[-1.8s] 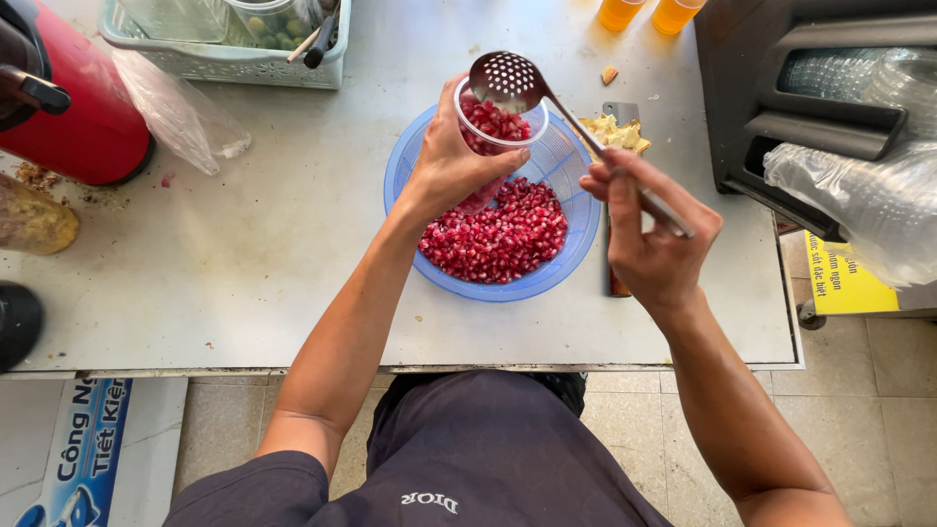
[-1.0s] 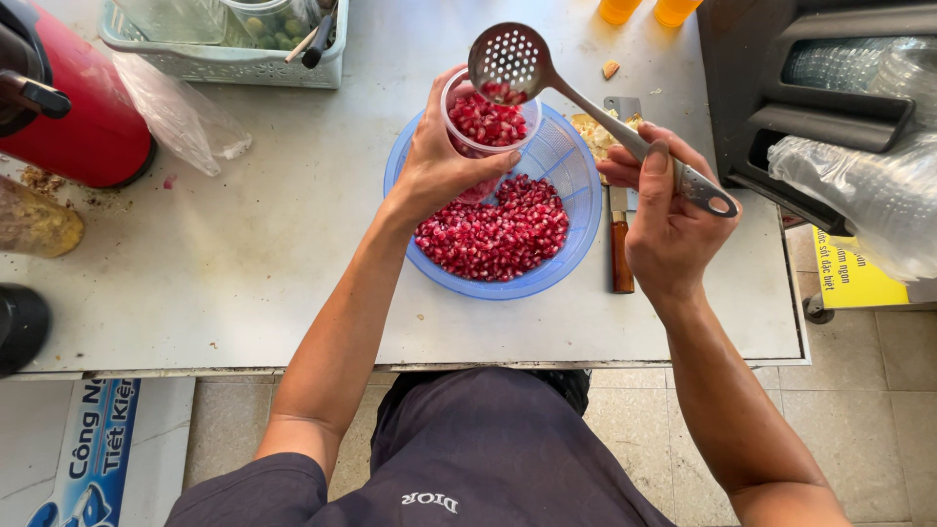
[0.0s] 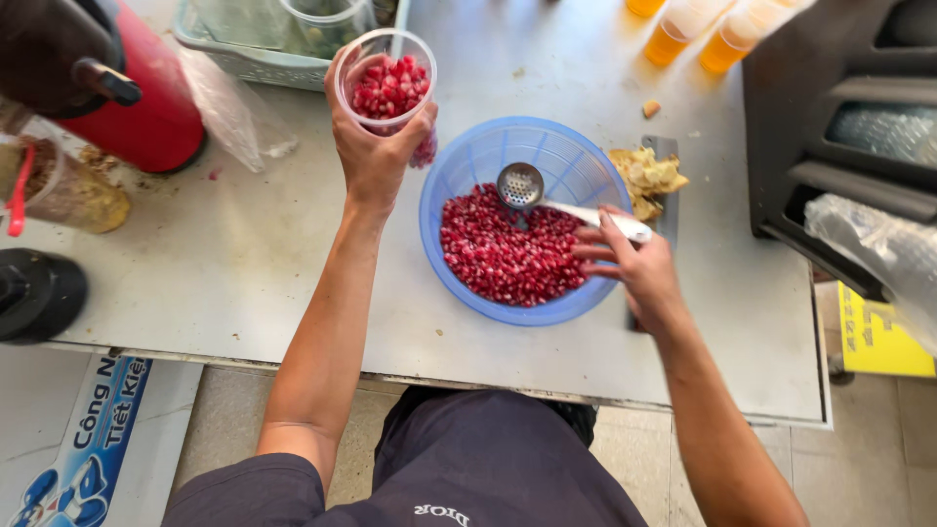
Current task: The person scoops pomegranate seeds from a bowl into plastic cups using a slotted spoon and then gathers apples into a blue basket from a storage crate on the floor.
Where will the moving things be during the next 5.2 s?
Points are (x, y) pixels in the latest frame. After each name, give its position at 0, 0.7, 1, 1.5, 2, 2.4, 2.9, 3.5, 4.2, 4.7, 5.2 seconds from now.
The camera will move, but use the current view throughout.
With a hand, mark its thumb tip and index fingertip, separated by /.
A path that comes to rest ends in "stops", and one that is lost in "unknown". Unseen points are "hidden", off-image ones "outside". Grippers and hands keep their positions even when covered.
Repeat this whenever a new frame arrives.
metal slotted spoon: (564, 208) (546, 224) stops
clear plastic cup: (388, 95) (420, 60) (639, 76) (746, 215) (709, 250) (685, 260) (681, 266) (683, 265) (691, 247) stops
stack of clear plastic lids: outside outside outside outside outside outside (869, 279) (813, 292) (829, 286) stops
clear plastic lid: hidden hidden hidden hidden hidden hidden hidden hidden outside outside (709, 211)
left hand: (435, 113)/(359, 44) (466, 86)/(400, 7) (665, 114)/(640, 20) (756, 262)/(759, 165) (716, 294)/(722, 208) (684, 302)/(701, 203) (669, 310)/(711, 214) (670, 308)/(710, 214) (676, 298)/(719, 191) (703, 182)/(707, 142) (699, 205)/(702, 177)
right hand: (605, 226)/(597, 216) (592, 181)/(596, 172) (814, 170)/(818, 170) outside outside outside (813, 321)/(850, 307) (767, 322)/(794, 297) (927, 128)/outside outside (667, 259)/(735, 180)

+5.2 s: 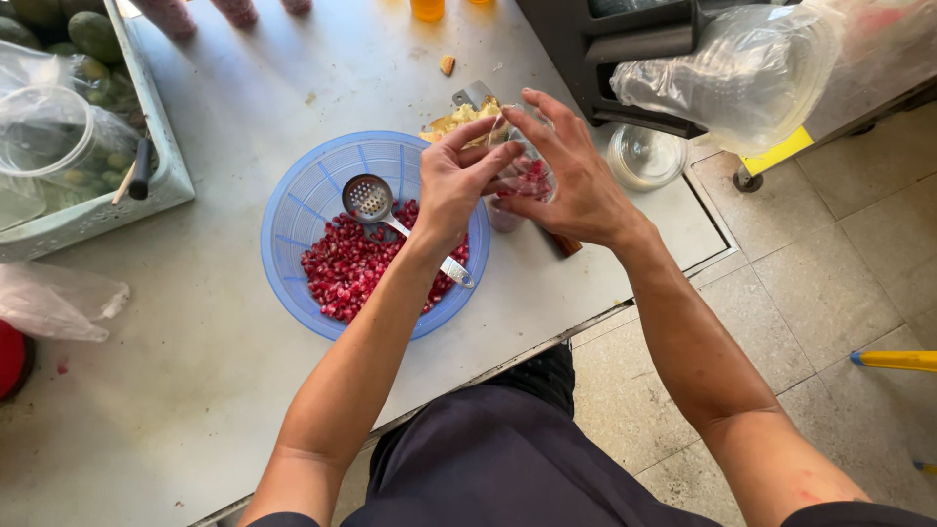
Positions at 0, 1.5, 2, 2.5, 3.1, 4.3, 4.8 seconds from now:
clear plastic cup: (517, 187) outside outside outside outside outside hidden
clear plastic lid: (512, 146) outside hidden hidden hidden hidden hidden
clear plastic cup: hidden hidden hidden hidden outside outside (500, 60)
left hand: (502, 146)/(496, 117) (310, 144)/(307, 138) (303, 143)/(306, 139) (310, 140)/(307, 132) (596, 75)/(600, 63) (666, 67)/outside (474, 158)/(374, 26)
right hand: (503, 208)/(509, 111) outside unknown

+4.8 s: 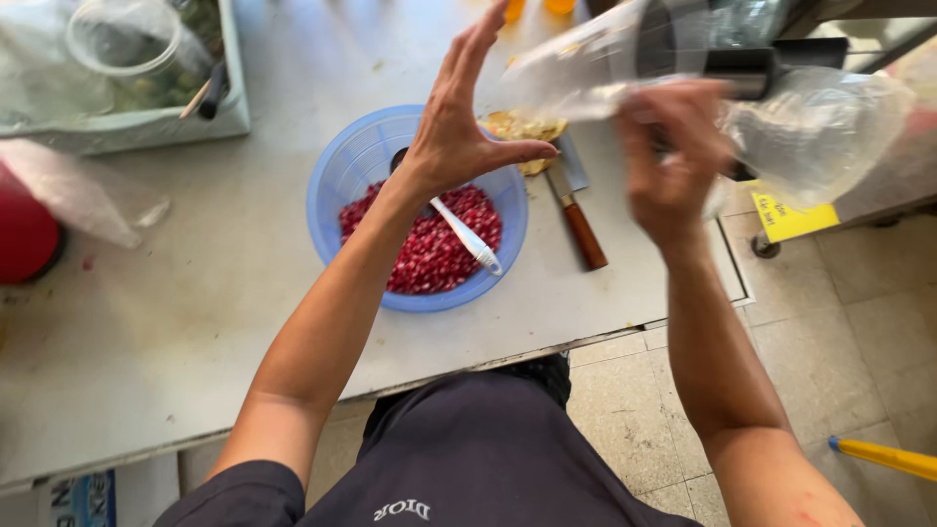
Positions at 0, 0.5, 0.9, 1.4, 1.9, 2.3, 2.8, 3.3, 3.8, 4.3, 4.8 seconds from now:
metal slotted spoon: (447, 215) (442, 212) (446, 164) (500, 186) (515, 126) (446, 119) (461, 157) (457, 185) (440, 126) (469, 157) (492, 223)
clear plastic cup: (608, 66) (330, 159) (338, 187) (328, 166) (379, 160) (378, 131) (299, 187) (317, 202) (371, 141) (342, 157) (354, 165)
left hand: (551, 153)/(501, 7) (361, 157)/(311, 100) (333, 146)/(344, 151) (314, 118)/(323, 118) (418, 183)/(367, 122) (426, 141)/(356, 85) (331, 165)/(288, 131) (357, 194)/(313, 148) (419, 152)/(354, 92) (368, 144)/(310, 103) (380, 147)/(318, 118)
right hand: (627, 119)/(628, 108) (469, 250)/(461, 191) (474, 160)/(469, 150) (528, 168)/(517, 170) (563, 93)/(544, 102) (489, 156)/(480, 132) (479, 182)/(472, 164) (500, 149)/(484, 160) (488, 147)/(476, 128) (481, 189)/(471, 168) (517, 187)/(503, 204)

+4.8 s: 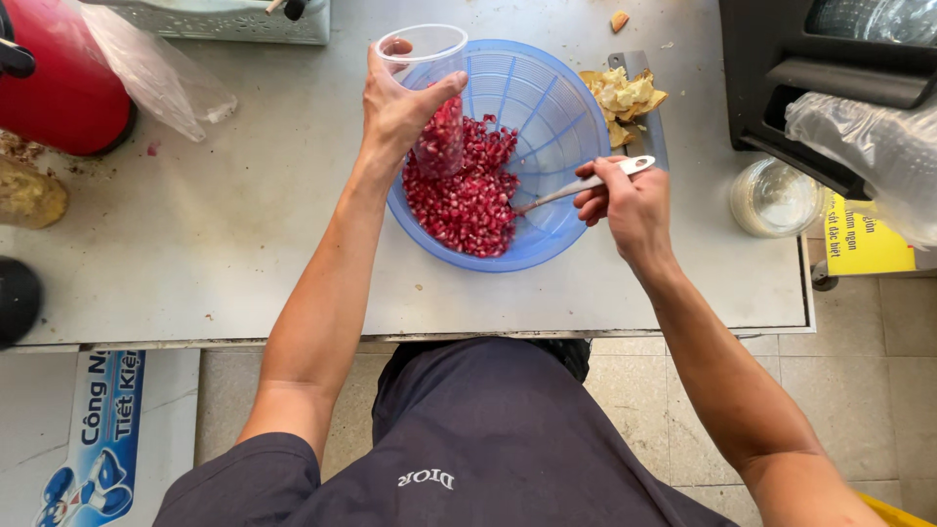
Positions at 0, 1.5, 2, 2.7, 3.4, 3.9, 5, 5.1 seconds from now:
metal slotted spoon: (564, 190) (539, 154) (534, 169) (597, 69) (507, 132) (586, 101) (594, 74) (595, 88)
clear plastic cup: (430, 100) (401, 80) (402, 75) (488, 86) (387, 67) (405, 71) (441, 78) (434, 81)
left hand: (463, 84)/(402, 40) (449, 104)/(371, 19) (448, 93)/(373, 10) (523, 120)/(477, 19) (441, 91)/(357, 3) (457, 97)/(382, 6) (486, 107)/(422, 24) (478, 104)/(413, 19)
right hand: (601, 157)/(581, 172) (556, 173)/(554, 158) (597, 146)/(574, 151) (659, 90)/(645, 70) (531, 151)/(528, 136) (670, 76)/(640, 80) (675, 85)/(652, 74) (664, 96)/(642, 86)

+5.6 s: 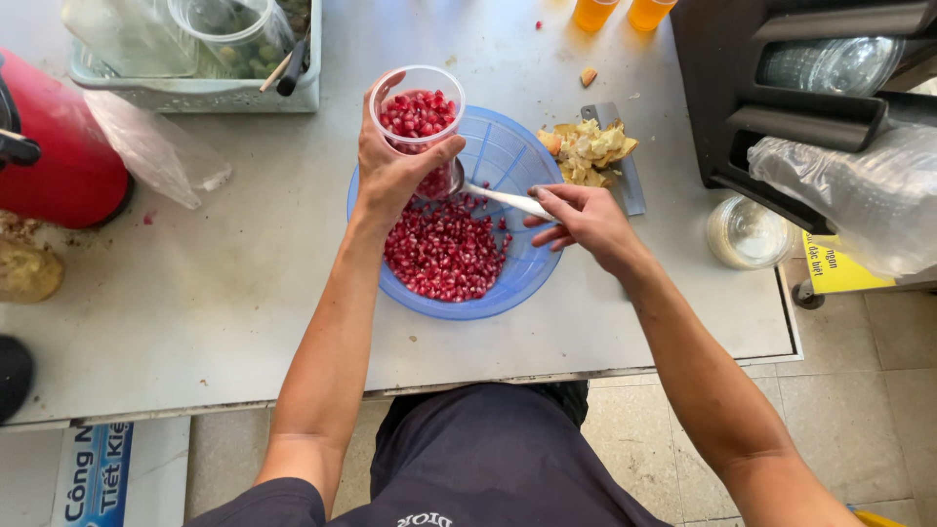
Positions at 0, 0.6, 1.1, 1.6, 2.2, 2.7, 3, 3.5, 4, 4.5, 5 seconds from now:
metal slotted spoon: (495, 195) (481, 216) stops
clear plastic cup: (420, 126) (437, 72) (433, 66) (562, 60) (667, 136) (669, 160) (671, 196) (641, 201) (648, 158) (546, 1) outside
clear plastic lid: hidden hidden hidden hidden (876, 63) (935, 60) (687, 186) (656, 182) (656, 146) outside hidden
left hand: (464, 145)/(402, 75) (483, 116)/(438, 48) (476, 111)/(433, 42) (580, 110)/(541, 23) (674, 187)/(652, 93) (671, 212)/(655, 125) (676, 239)/(653, 151) (644, 227)/(636, 183) (666, 203)/(631, 127) (573, 54)/outside (440, 78)/(423, 62)
right hand: (541, 192)/(532, 193) (541, 30)/(537, 20) (527, 30)/(520, 20) (634, 149)/(634, 137) (821, 62)/(879, 60) outside/(919, 88) (715, 151)/(692, 160) (620, 188)/(633, 159) (677, 177)/(712, 91) (525, 62)/(549, 15) outside

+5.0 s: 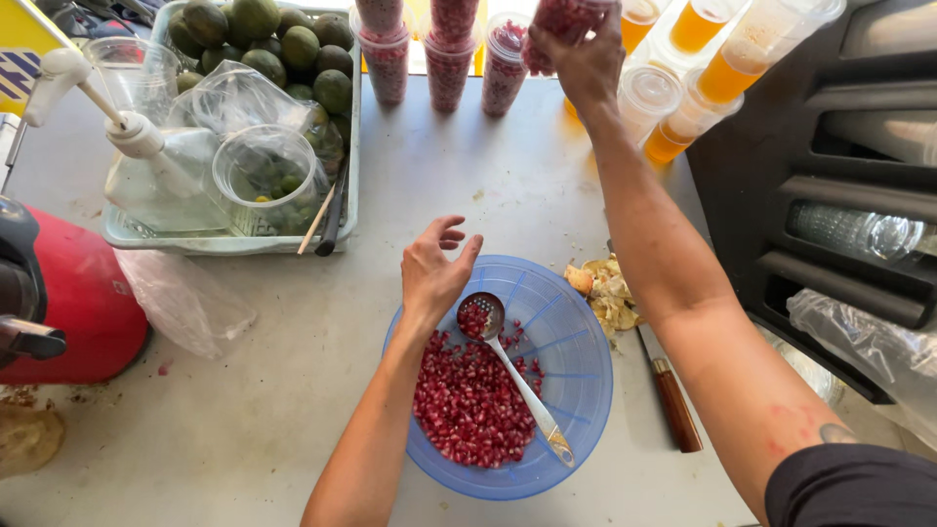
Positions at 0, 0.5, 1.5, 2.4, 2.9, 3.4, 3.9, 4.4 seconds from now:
metal slotted spoon: (511, 372) (511, 372) (511, 372) (511, 372) (511, 372) (511, 372) (553, 342) (604, 328)
clear plastic cup: (564, 25) outside (548, 2) (548, 2) (548, 2) hidden hidden hidden
clear plastic cup: hidden hidden hidden outside outside (787, 381) (419, 325) (462, 315)
left hand: (478, 239)/(459, 219) (486, 244)/(467, 229) (503, 270)/(492, 248) outside unknown
right hand: (535, 34)/(584, 5) (509, 6)/outside (545, 93)/(597, 48) outside outside (884, 383)/(892, 378) (575, 386)/(589, 326) (627, 356)/(623, 333)

